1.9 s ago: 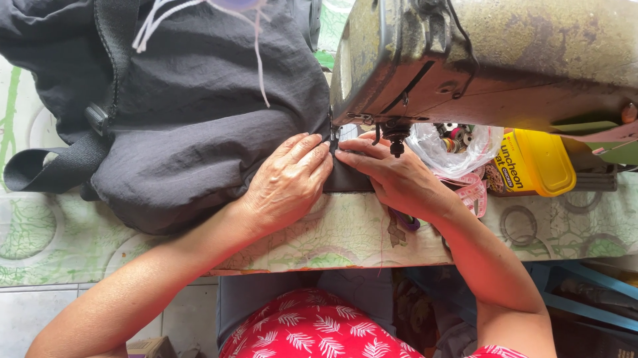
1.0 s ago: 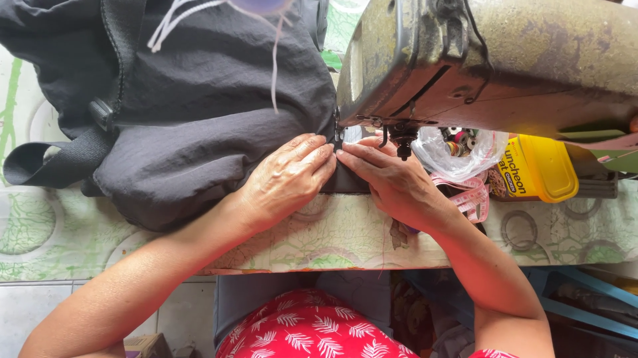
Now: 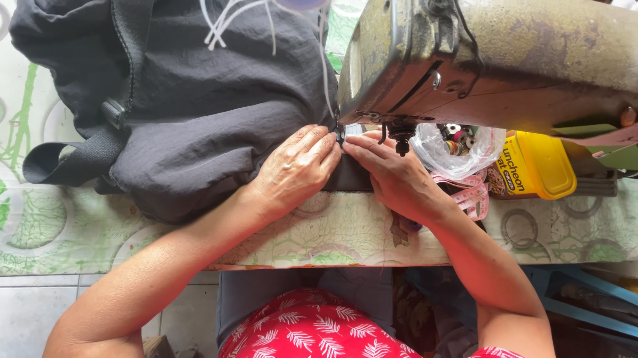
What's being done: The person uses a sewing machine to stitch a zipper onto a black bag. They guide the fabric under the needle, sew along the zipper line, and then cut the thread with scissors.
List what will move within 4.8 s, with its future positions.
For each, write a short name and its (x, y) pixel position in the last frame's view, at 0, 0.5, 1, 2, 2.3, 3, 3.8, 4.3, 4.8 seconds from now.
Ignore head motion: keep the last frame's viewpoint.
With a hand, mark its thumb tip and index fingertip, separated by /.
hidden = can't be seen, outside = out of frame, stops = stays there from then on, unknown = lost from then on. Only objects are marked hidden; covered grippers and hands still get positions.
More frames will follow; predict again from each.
black fabric bag with strap: (184, 99) (186, 98) (187, 98) (186, 92) (186, 86) (186, 87) (182, 88) (180, 83) (156, 87)
left hand: (338, 151)/(340, 142) (339, 152)/(340, 142) (340, 147)/(339, 140) (332, 141)/(336, 145) (326, 140)/(336, 142) (327, 140)/(334, 143) (331, 132)/(334, 132) (335, 134)/(337, 128) (317, 148)/(315, 147)
right hand: (372, 163)/(349, 150) (369, 165)/(345, 149) (370, 165)/(346, 145) (578, 258)/(572, 228) (568, 247)/(567, 228) (583, 242)/outside (568, 245)/(605, 226) (381, 186)/(387, 152) (328, 180)/(315, 157)

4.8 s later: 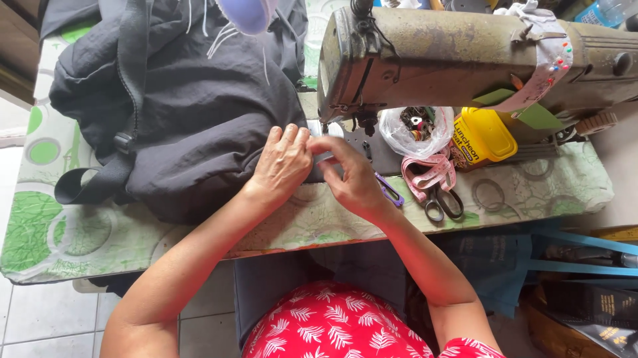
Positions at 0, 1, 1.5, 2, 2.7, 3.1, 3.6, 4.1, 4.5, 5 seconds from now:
black fabric bag with strap: (181, 111) (168, 151) (170, 149) (164, 150) (96, 137) (95, 138) (104, 166) (121, 173) (112, 179) (127, 179)
purple thread snips: (385, 187) (336, 197) (332, 191) (377, 185) stops
left hand: (309, 145)/(307, 145) (279, 197)/(280, 204) (280, 198)/(279, 206) (260, 143)/(261, 143) (73, 171)/(53, 164) (146, 176)/(109, 121) (217, 169)/(208, 141) (230, 181)/(229, 160) (225, 163)/(227, 148) (253, 159)/(257, 145)
right hand: (319, 163)/(307, 144) (332, 199)/(327, 185) (317, 194)/(317, 182) (328, 210)/(323, 184) (222, 82)/(216, 80) (241, 127)/(230, 95) (246, 175)/(229, 143) (266, 184)/(257, 147) (248, 208)/(257, 139) (296, 158)/(296, 154)

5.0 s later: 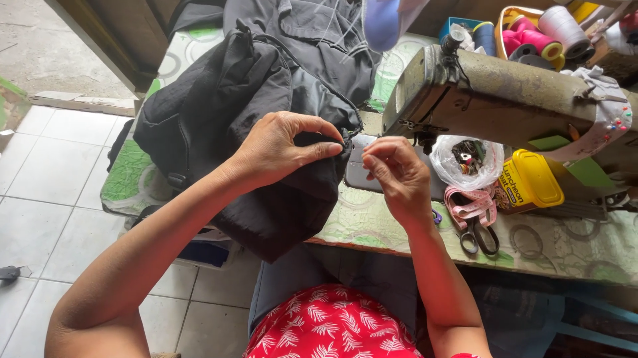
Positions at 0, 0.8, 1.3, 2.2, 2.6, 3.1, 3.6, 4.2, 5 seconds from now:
black fabric bag with strap: (244, 139) (249, 148) (255, 161) (260, 153) (259, 160) (263, 154) (263, 154) (261, 159) (256, 173)
left hand: (340, 146)/(343, 137) (342, 128)/(338, 144) (350, 137)/(353, 126) (363, 147)/(360, 156) (364, 150)/(367, 152) (360, 163)/(345, 168) (351, 164)/(339, 170) (360, 154)/(361, 155) (365, 167)/(365, 166)
right hand: (366, 157)/(366, 154) (311, 208)/(339, 168) (352, 208)/(354, 188) (360, 206)/(352, 197) (376, 168)/(387, 153) (372, 170)/(372, 171) (369, 174)/(370, 176) (374, 171)/(371, 163) (376, 181)/(374, 169)

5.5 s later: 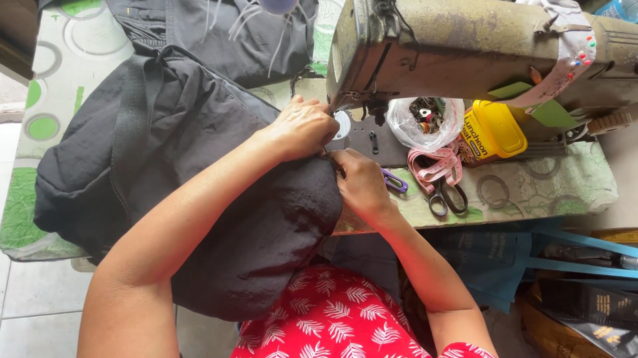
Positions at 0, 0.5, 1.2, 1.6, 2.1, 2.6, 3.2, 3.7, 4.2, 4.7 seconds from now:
black fabric bag with strap: (189, 179) (187, 182) (187, 167) (194, 147) (199, 143) (197, 145) (193, 127) stops
left hand: (323, 155)/(320, 144) (320, 194)/(314, 157) (326, 177)/(325, 147) (329, 145)/(326, 136) (330, 138)/(324, 128) (321, 166)/(326, 132) (322, 136)/(324, 128) (322, 133)/(325, 122) (314, 140)/(325, 123) (306, 167)/(323, 136)
right hand: (335, 168)/(325, 161) (344, 164)/(330, 170) (345, 158)/(334, 163) (354, 148)/(341, 150) (359, 144)/(343, 143) (358, 143)/(342, 143) (357, 146)/(335, 135) (359, 142)/(335, 132) (358, 142)/(336, 130) (363, 140)/(340, 137)

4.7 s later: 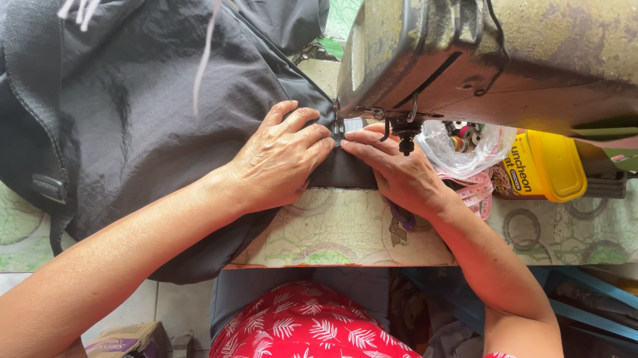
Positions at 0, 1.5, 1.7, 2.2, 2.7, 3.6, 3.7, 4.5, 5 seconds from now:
black fabric bag with strap: (150, 124) (150, 124) (150, 125) (151, 124) (152, 120) (152, 117) (153, 117) (140, 117) (137, 118)
left hand: (300, 180)/(327, 146) (321, 156)/(323, 151) (316, 168)/(324, 152) (313, 172)/(325, 149) (313, 169)/(328, 144) (317, 164)/(332, 133) (318, 162)/(332, 130) (334, 136)/(334, 117) (320, 109)/(321, 96)
right hand: (377, 155)/(348, 149) (372, 155)/(345, 150) (373, 155)/(346, 149) (372, 155)/(346, 149) (375, 154)/(344, 141) (376, 150)/(347, 137) (377, 149)/(348, 134) (416, 129)/(412, 133) (392, 163)/(400, 143)

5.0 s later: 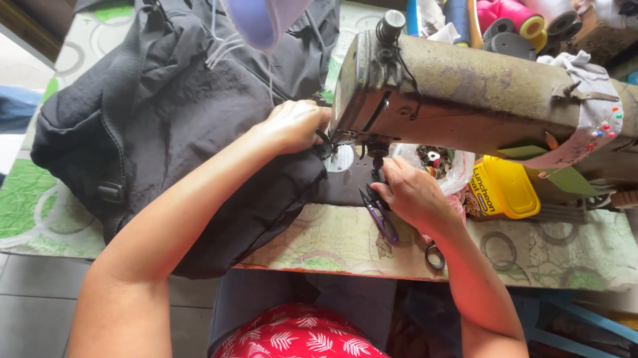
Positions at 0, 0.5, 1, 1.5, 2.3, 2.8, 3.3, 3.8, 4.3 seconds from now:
black fabric bag with strap: (179, 144) (108, 203) (107, 207) (106, 207) (16, 259) outside outside (272, 342) outside
purple thread snips: (379, 214) (379, 214) (362, 216) (296, 190) (327, 209) stops
left hand: (319, 143)/(319, 134) (261, 165)/(264, 153) (267, 166)/(266, 160) (267, 165)/(267, 160) (107, 130)/(101, 130) outside (198, 353)/(192, 344) (277, 298)/(285, 291) (259, 344)/(257, 325)
right hand: (377, 187)/(382, 171) (372, 183)/(382, 179) (364, 214)/(354, 194) (298, 193)/(301, 178) (183, 308)/(202, 217) (111, 339)/(57, 306) (285, 336)/(265, 321) (347, 349)/(346, 304) (329, 333)/(330, 309)

